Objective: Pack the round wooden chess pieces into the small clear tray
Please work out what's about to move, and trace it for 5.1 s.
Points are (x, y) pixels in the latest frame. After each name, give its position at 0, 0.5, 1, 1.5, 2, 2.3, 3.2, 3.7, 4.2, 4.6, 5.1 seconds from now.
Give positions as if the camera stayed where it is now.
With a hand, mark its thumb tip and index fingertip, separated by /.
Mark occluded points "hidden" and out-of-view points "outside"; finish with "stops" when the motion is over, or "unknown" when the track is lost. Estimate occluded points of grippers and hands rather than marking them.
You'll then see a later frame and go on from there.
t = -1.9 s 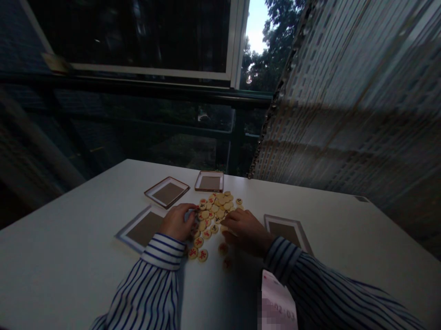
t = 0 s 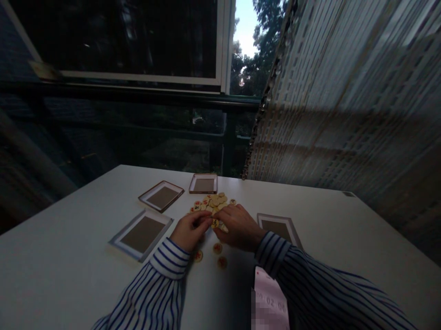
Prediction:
round wooden chess piece with dark character: hidden hidden (219, 222) (223, 221) (230, 225) (237, 222) (258, 219) (262, 223) (263, 224) stops
left hand: (212, 220)/(212, 215) (216, 224)/(216, 217) (217, 222)/(216, 218) (221, 223)/(220, 218) (227, 223)/(227, 219) (235, 222)/(234, 217) (259, 219)/(255, 215) (262, 226)/(260, 222) stops
right hand: (216, 229)/(215, 219) (220, 232)/(219, 221) (231, 232)/(229, 219) (245, 224)/(242, 216) (256, 224)/(252, 217) (259, 224)/(254, 220) (269, 220)/(263, 216) (265, 225)/(262, 222) (267, 223)/(262, 222) (265, 231)/(261, 223) (268, 232)/(265, 226)

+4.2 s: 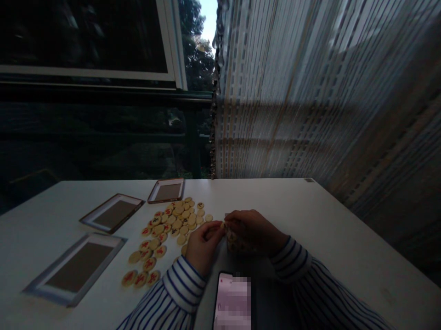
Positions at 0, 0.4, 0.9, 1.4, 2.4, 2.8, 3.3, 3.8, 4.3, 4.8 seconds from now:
round wooden chess piece with dark character: (225, 225) (225, 226) (228, 226) (240, 227) (241, 235) stops
left hand: (226, 228)/(224, 224) (225, 226)/(223, 224) (226, 228)/(226, 224) (224, 239)/(228, 230) (224, 245)/(230, 232) stops
right hand: (229, 224)/(225, 223) (227, 233)/(223, 224) (230, 233)/(229, 227) (244, 231)/(240, 225) (244, 235)/(245, 236) (245, 236)/(244, 237) stops

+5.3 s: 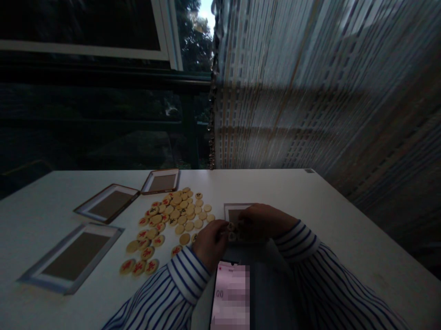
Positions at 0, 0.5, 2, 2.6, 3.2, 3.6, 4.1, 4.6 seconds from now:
left hand: (223, 235)/(229, 224) (225, 236)/(230, 225) (168, 218)/(171, 210) (172, 221)/(175, 211) (174, 221)/(177, 211) (177, 219)/(178, 207) stops
right hand: (244, 225)/(243, 226) (245, 224)/(245, 226) (198, 215)/(198, 210) (189, 218)/(187, 212) (188, 209)/(188, 207) (182, 208)/(183, 207) (180, 209)/(181, 208) (180, 209)/(180, 210)

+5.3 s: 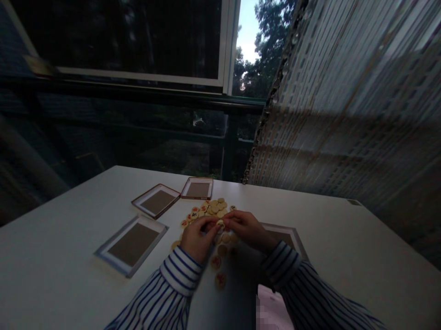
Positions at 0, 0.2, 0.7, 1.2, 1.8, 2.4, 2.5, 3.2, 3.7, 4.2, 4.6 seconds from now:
round wooden chess piece with dark character: (220, 224) (219, 223) (220, 221) (209, 211) (219, 218) (232, 230) (233, 232) (253, 240) (266, 225) (265, 231) (276, 239)
left hand: (220, 225)/(218, 222) (219, 224)/(218, 221) (222, 225)/(219, 220) (208, 214)/(205, 209) (218, 221)/(215, 214) (230, 233)/(229, 225) (232, 235)/(230, 228) (253, 243)/(249, 236) (269, 228)/(262, 222) (266, 233)/(262, 227) (276, 242)/(272, 237)
right hand: (225, 222)/(222, 223) (224, 223)/(222, 223) (225, 221)/(223, 220) (227, 214)/(225, 214) (248, 213)/(244, 214) (267, 233)/(260, 230) (271, 236)/(262, 232) (292, 234)/(280, 227) (296, 233)/(285, 225) (294, 234)/(283, 228) (295, 238)/(285, 236)

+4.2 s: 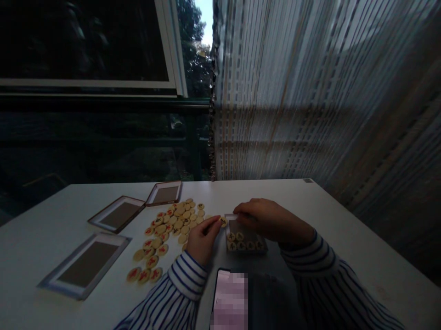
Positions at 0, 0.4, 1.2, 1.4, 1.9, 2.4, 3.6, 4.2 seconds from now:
round wooden chess piece with dark character: (223, 221) (231, 226) (234, 227) (234, 227) (234, 227) (234, 227) (248, 236) (248, 237)
left hand: (223, 222)/(222, 218) (230, 228)/(229, 225) (233, 231)/(233, 228) (234, 231)/(234, 228) (233, 231)/(232, 228) (232, 230)/(231, 227) (225, 238)/(229, 230) (224, 238)/(228, 230)
right hand: (240, 218)/(235, 215) (243, 222)/(238, 221) (239, 226)/(236, 228) (240, 226)/(236, 227) (239, 230)/(234, 227) (237, 235)/(232, 226) (252, 231)/(251, 230) (253, 232)/(252, 230)

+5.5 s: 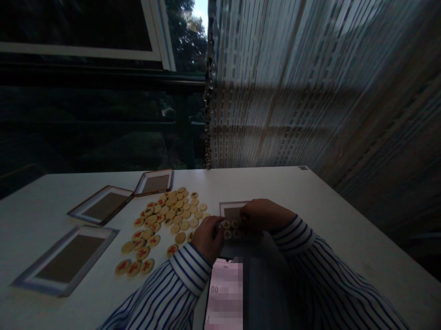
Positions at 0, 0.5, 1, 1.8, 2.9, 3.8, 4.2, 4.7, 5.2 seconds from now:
left hand: (220, 227)/(224, 219) (220, 228)/(224, 219) (220, 228)/(224, 219) (221, 227)/(224, 220) (220, 226)/(223, 218) (208, 219)/(207, 210) (179, 211)/(178, 206) (147, 210)/(148, 206) (149, 216)/(153, 205)
right hand: (247, 221)/(247, 221) (248, 221)/(247, 222) (248, 222)/(248, 223) (238, 227)/(238, 224) (242, 212)/(241, 211) (243, 205)/(244, 207) (238, 204)/(237, 206) (221, 207)/(218, 207) (173, 216)/(173, 213)

